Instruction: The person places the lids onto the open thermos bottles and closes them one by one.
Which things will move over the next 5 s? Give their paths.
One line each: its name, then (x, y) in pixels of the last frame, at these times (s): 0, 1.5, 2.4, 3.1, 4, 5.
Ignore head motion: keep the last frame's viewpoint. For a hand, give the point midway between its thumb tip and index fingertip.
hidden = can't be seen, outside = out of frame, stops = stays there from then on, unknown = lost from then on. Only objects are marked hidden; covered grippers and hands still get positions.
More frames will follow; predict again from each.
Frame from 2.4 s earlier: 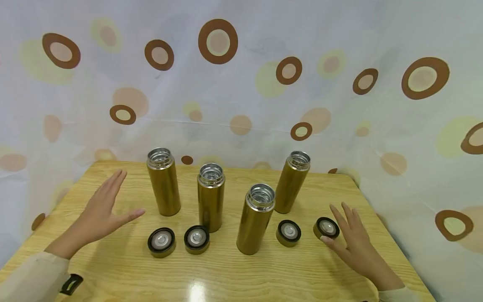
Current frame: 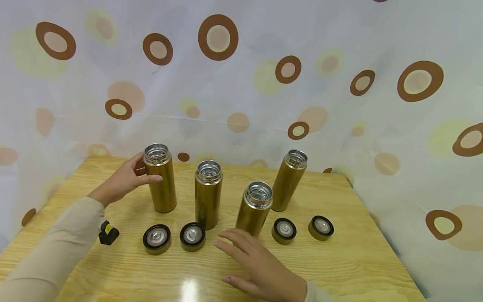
gold thermos lid with black rim: (157, 239) (157, 239) (156, 239) (156, 239) (158, 237) (162, 225)
right hand: (225, 254) (163, 234) (168, 237) (167, 238) (168, 234) (169, 221)

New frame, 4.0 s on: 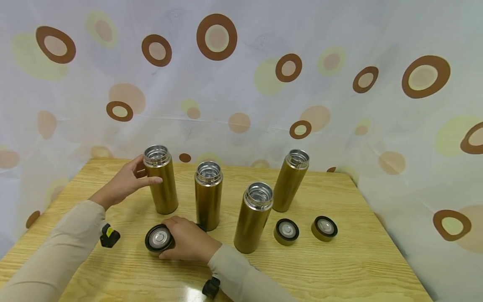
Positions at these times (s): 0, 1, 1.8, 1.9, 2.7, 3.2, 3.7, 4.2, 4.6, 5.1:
gold thermos lid with black rim: (159, 239) (162, 227) (164, 207) (165, 204) (164, 179) (162, 148) (162, 139) (158, 144) (155, 148) (153, 149)
right hand: (169, 236) (170, 223) (171, 202) (172, 200) (176, 174) (171, 146) (167, 132) (159, 141) (156, 146) (156, 146)

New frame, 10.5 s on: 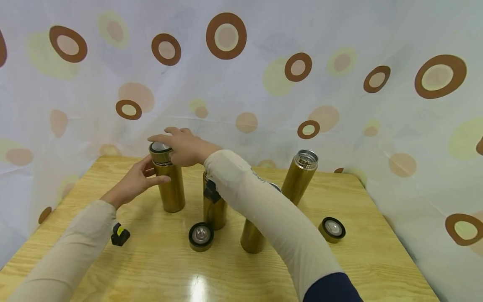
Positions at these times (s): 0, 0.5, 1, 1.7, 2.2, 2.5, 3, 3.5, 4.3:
right hand: (169, 146) (160, 154) (164, 149) (163, 149) (169, 152) (168, 150) (167, 146) (168, 149) (170, 153)

